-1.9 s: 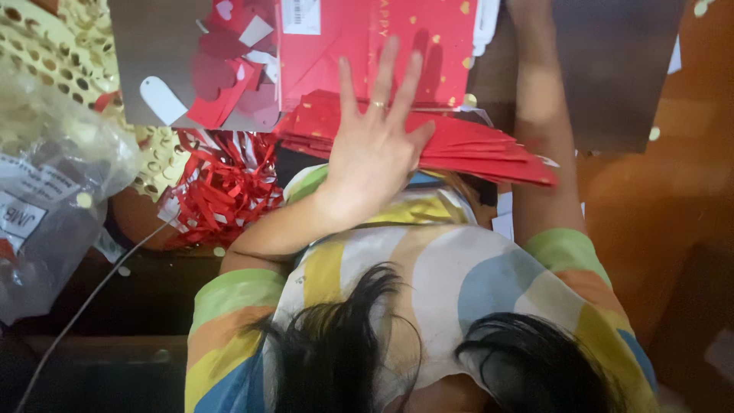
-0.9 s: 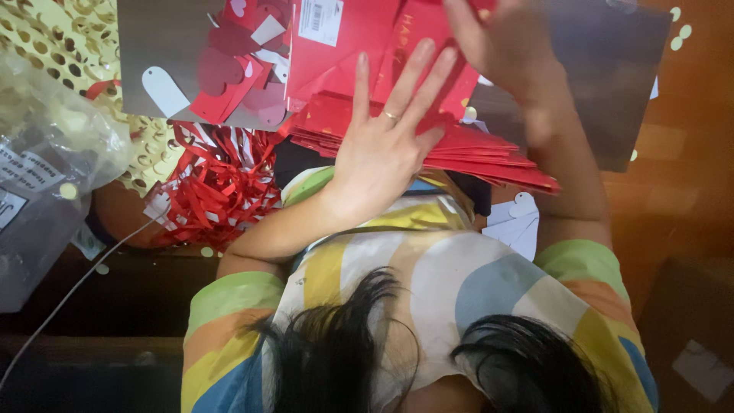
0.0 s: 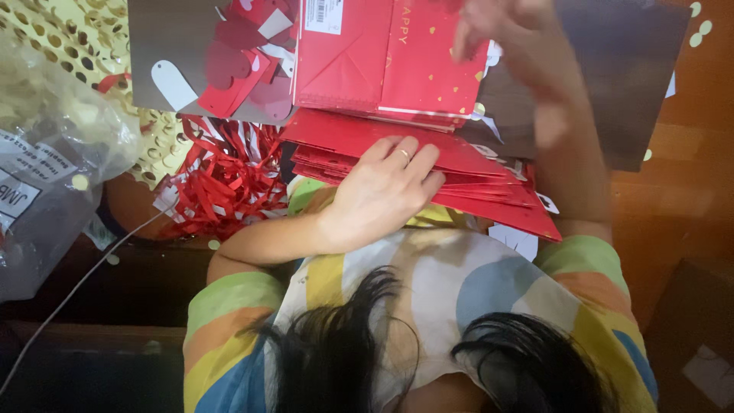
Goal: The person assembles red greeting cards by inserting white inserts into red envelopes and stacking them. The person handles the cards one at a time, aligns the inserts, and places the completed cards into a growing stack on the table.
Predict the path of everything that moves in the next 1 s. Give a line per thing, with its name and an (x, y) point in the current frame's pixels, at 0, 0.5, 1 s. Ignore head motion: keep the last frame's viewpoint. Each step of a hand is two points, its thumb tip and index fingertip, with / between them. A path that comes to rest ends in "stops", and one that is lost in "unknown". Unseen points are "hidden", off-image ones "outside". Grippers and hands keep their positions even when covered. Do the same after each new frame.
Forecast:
left hand: (418, 191)/(419, 179) (421, 187)/(425, 173) (427, 202)/(466, 159)
right hand: (467, 14)/(455, 17) outside/(402, 13) (402, 9)/(431, 27)

